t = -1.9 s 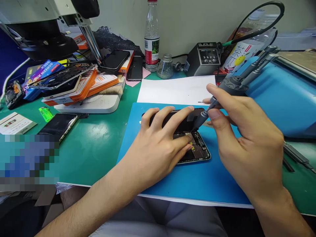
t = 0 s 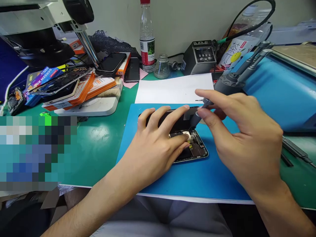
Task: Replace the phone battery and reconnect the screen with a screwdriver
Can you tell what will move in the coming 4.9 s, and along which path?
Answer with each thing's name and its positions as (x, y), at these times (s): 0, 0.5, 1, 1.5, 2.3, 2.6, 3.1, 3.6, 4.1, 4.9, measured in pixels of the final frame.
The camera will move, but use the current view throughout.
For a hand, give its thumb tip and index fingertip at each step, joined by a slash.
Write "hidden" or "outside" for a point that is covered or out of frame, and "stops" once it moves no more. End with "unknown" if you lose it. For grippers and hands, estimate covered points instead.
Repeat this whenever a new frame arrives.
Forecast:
gray precision screwdriver: (201, 111) (204, 112) (209, 111) (201, 112) (194, 113) (193, 111) (196, 113) (232, 123) (227, 121) (227, 119)
right hand: (203, 111)/(195, 90) (211, 117)/(203, 88) (199, 119)/(216, 84) (192, 121)/(201, 89) (198, 116)/(191, 90) (197, 115)/(191, 89) (194, 118)/(192, 91) (214, 128)/(256, 82) (210, 129)/(247, 81) (209, 127)/(248, 80)

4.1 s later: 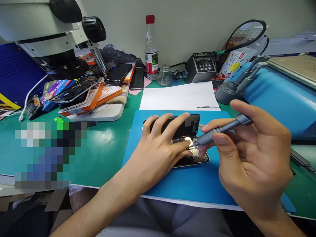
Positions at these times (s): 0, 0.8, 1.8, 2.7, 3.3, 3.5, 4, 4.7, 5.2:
gray precision screwdriver: (221, 130) (221, 128) (221, 129) (203, 131) (202, 134) (202, 131) (219, 133) (218, 131) (216, 132)
right hand: (208, 136)/(234, 98) (207, 135)/(235, 97) (212, 133)/(240, 93) (198, 135)/(205, 107) (204, 133)/(199, 111) (199, 135)/(201, 107) (210, 137)/(232, 103) (209, 137)/(229, 103) (208, 139)/(224, 105)

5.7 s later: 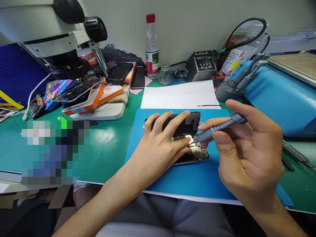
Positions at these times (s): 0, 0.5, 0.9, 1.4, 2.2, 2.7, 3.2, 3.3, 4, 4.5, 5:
gray precision screwdriver: (218, 128) (218, 126) (222, 125) (209, 120) (220, 127) (218, 126) (221, 121) (218, 120) (205, 119) (219, 127) (216, 128)
right hand: (210, 134)/(230, 100) (209, 133)/(232, 98) (211, 131)/(232, 97) (204, 124)/(212, 98) (214, 129)/(231, 96) (210, 132)/(229, 97) (212, 126)/(231, 94) (209, 125)/(225, 95) (200, 123)/(205, 98) (210, 130)/(226, 94) (209, 132)/(222, 96)

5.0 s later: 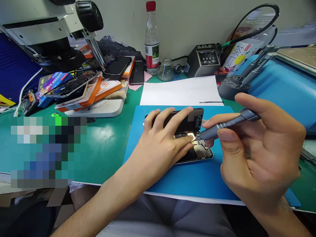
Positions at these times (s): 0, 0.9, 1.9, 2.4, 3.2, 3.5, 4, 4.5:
gray precision screwdriver: (226, 125) (233, 125) (208, 115) (205, 114) (207, 116) (217, 113) (283, 102) (259, 108)
opened black smartphone: (186, 137) (186, 137) (187, 138) (188, 138) (188, 138) (188, 138) (188, 140) (180, 142)
left hand: (191, 144)/(190, 140) (191, 144)/(191, 139) (185, 143)/(189, 138) (185, 143)/(190, 139) (186, 143)/(193, 139) (185, 144)/(194, 138) (166, 127)/(193, 110) (150, 130)/(157, 116)
right hand: (217, 130)/(237, 88) (220, 129)/(248, 87) (203, 120)/(210, 91) (208, 116)/(206, 91) (215, 113)/(206, 94) (219, 118)/(220, 94) (283, 106)/(299, 77) (256, 110)/(255, 89)

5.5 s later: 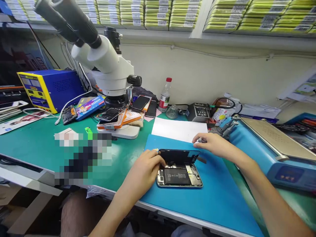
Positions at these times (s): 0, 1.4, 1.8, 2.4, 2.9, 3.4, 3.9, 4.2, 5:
gray precision screwdriver: (201, 140) (157, 139) (218, 128) (182, 161) (180, 165) (190, 179) (185, 185) stops
small metal connector bracket: hidden hidden (204, 128) (171, 163) (171, 165) (173, 167) stops
left hand: (157, 163)/(165, 167) (162, 164)/(166, 165) (162, 165)/(165, 164) (166, 163)/(168, 162) (167, 167)/(173, 165) (159, 167)/(174, 166) (161, 166)/(174, 166) (161, 166)/(175, 164) (161, 166)/(173, 163)
right hand: (193, 144)/(193, 145) (156, 150)/(157, 147) (206, 128)/(205, 129) (179, 162)/(173, 162) (180, 164)/(174, 163) (192, 174)/(180, 170) (187, 176)/(177, 172) stops

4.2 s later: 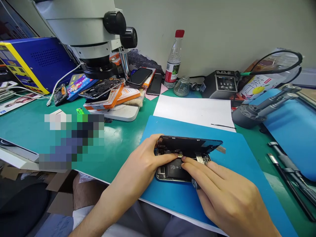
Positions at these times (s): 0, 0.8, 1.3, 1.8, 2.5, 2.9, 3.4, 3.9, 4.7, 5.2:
gray precision screwdriver: (195, 183) (195, 185) (194, 182) (233, 167) (296, 144) (178, 106) (175, 107) (218, 136) (198, 149) (196, 149)
opened black smartphone: (186, 159) (186, 159) (186, 159) (187, 160) (186, 160) (188, 160) (188, 159) (187, 159) (178, 159) (177, 158)
left hand: (163, 155)/(182, 154) (164, 155)/(180, 152) (170, 160)/(181, 155) (170, 160)/(181, 155) (174, 160)/(181, 157) (174, 160)/(182, 156) (174, 158)/(180, 157) (174, 160)/(180, 157) stops

